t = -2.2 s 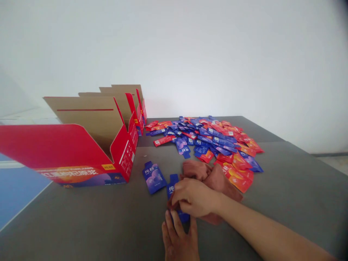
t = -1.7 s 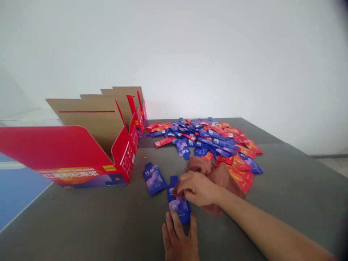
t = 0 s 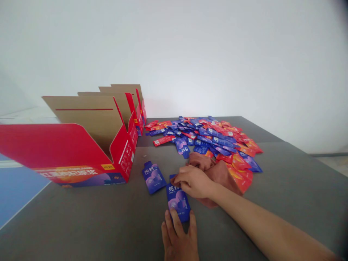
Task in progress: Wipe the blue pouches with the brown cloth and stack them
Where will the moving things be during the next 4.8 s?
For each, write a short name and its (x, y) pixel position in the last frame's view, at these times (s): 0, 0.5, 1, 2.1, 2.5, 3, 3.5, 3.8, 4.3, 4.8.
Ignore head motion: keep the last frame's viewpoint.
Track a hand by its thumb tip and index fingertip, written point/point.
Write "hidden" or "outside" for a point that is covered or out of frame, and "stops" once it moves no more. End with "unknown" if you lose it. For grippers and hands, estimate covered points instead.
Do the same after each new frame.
brown cloth: (213, 174) (213, 172) (211, 173) (221, 176) (224, 194) (224, 194) (224, 194) (224, 194) (224, 194) (257, 200)
blue pouch: (178, 199) (178, 200) (178, 200) (178, 199) (175, 199) (163, 197) (149, 194) (149, 195) (153, 195) (153, 195)
blue pouch: (182, 147) (182, 147) (182, 147) (182, 147) (182, 147) (182, 147) (183, 144) (186, 150) (187, 196) (193, 205)
left hand: (180, 230)/(190, 213) (182, 230)/(189, 214) (181, 231)/(189, 213) (167, 234)/(184, 216) (163, 228)/(177, 212) unknown
right hand: (182, 184)/(175, 186) (181, 182)/(175, 183) (179, 186)/(173, 189) (186, 188)/(183, 186) (184, 229)/(169, 185) (164, 187)/(162, 174) (175, 149)/(178, 145) (178, 155)/(180, 150) (196, 193)/(180, 193) (191, 201)/(177, 189)

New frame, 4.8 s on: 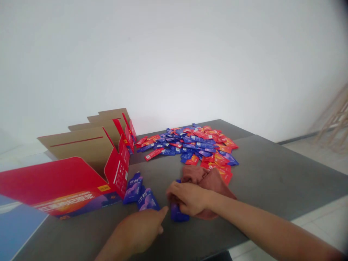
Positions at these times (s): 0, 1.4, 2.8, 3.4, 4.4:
brown cloth: (208, 184) (209, 179) (206, 181) (203, 184) (196, 174)
left hand: (159, 231)/(168, 211) (187, 240)/(189, 214) (199, 238)/(197, 212) (198, 235)/(198, 214) (194, 232)/(198, 215)
right hand: (181, 203)/(168, 195) (180, 191)/(178, 192) (183, 193)/(178, 197) (184, 197)/(176, 201) (180, 186)/(176, 185)

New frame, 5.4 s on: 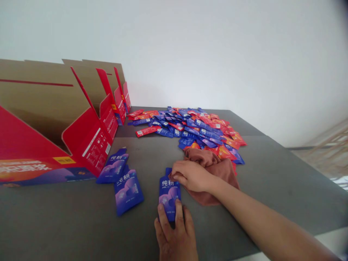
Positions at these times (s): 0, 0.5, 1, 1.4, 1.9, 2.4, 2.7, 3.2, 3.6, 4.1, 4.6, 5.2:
brown cloth: (212, 170) (212, 171) (205, 179) (209, 173) (211, 171) (211, 172) (208, 176) (210, 171) (212, 172) (209, 174) (205, 180) (206, 182)
left hand: (175, 233)/(185, 208) (177, 232)/(186, 210) (185, 226)/(187, 210) (186, 225)/(187, 210) (185, 225)/(186, 209) (179, 228)/(185, 210) (187, 225)/(187, 210) (183, 225)/(186, 209) (176, 229)/(184, 210) (178, 228)/(185, 211) (182, 227)/(186, 211) (185, 226)/(187, 210)
right hand: (175, 178)/(173, 180) (174, 179)/(173, 181) (169, 196)/(167, 197) (172, 189)/(170, 190) (175, 178)/(173, 180) (175, 179)/(173, 181) (170, 192)/(166, 193) (172, 180)/(169, 182) (173, 178)/(171, 180) (170, 185)/(167, 186) (166, 199)/(163, 200) (165, 202)/(162, 202)

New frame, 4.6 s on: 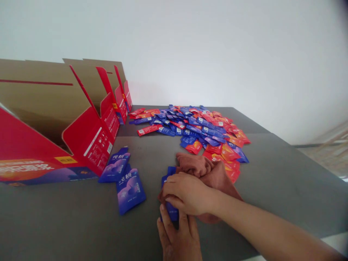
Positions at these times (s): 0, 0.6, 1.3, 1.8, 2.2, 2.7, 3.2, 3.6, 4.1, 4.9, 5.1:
brown cloth: (208, 180) (208, 181) (209, 177) (208, 181) (212, 172) (211, 173) (207, 177) (212, 171) (213, 170) (212, 172) (207, 180)
right hand: (168, 199)/(164, 200) (167, 201)/(164, 202) (170, 192)/(167, 194) (167, 199)/(164, 200) (173, 179)/(171, 181) (173, 185)/(170, 186) (169, 198)/(166, 198) (174, 181)/(171, 182) (175, 178)/(173, 178) (173, 183)/(170, 184) (169, 201)/(165, 202)

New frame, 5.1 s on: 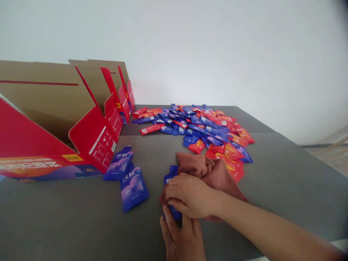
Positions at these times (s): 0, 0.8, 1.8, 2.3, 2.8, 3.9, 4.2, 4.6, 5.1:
brown cloth: (209, 179) (214, 172) (212, 176) (213, 174) (215, 172) (209, 176) (214, 171) (208, 176) (211, 174)
right hand: (171, 200)/(168, 201) (175, 182)/(173, 183) (173, 193)/(170, 193) (174, 184)/(173, 185) (175, 180)/(173, 181) (172, 200)/(169, 199) (174, 181)/(173, 182) (172, 200)/(168, 200) (172, 195)/(170, 195)

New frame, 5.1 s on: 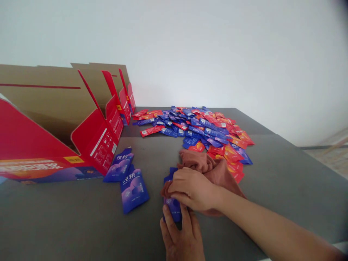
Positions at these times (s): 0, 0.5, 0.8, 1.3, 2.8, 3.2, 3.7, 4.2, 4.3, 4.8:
right hand: (172, 197)/(169, 197) (176, 180)/(174, 180) (170, 204)/(167, 204) (173, 192)/(171, 192) (172, 198)/(170, 198) (175, 182)/(174, 182) (175, 185)/(173, 186) (172, 204)/(169, 204) (173, 194)/(170, 194) (171, 205)/(169, 204)

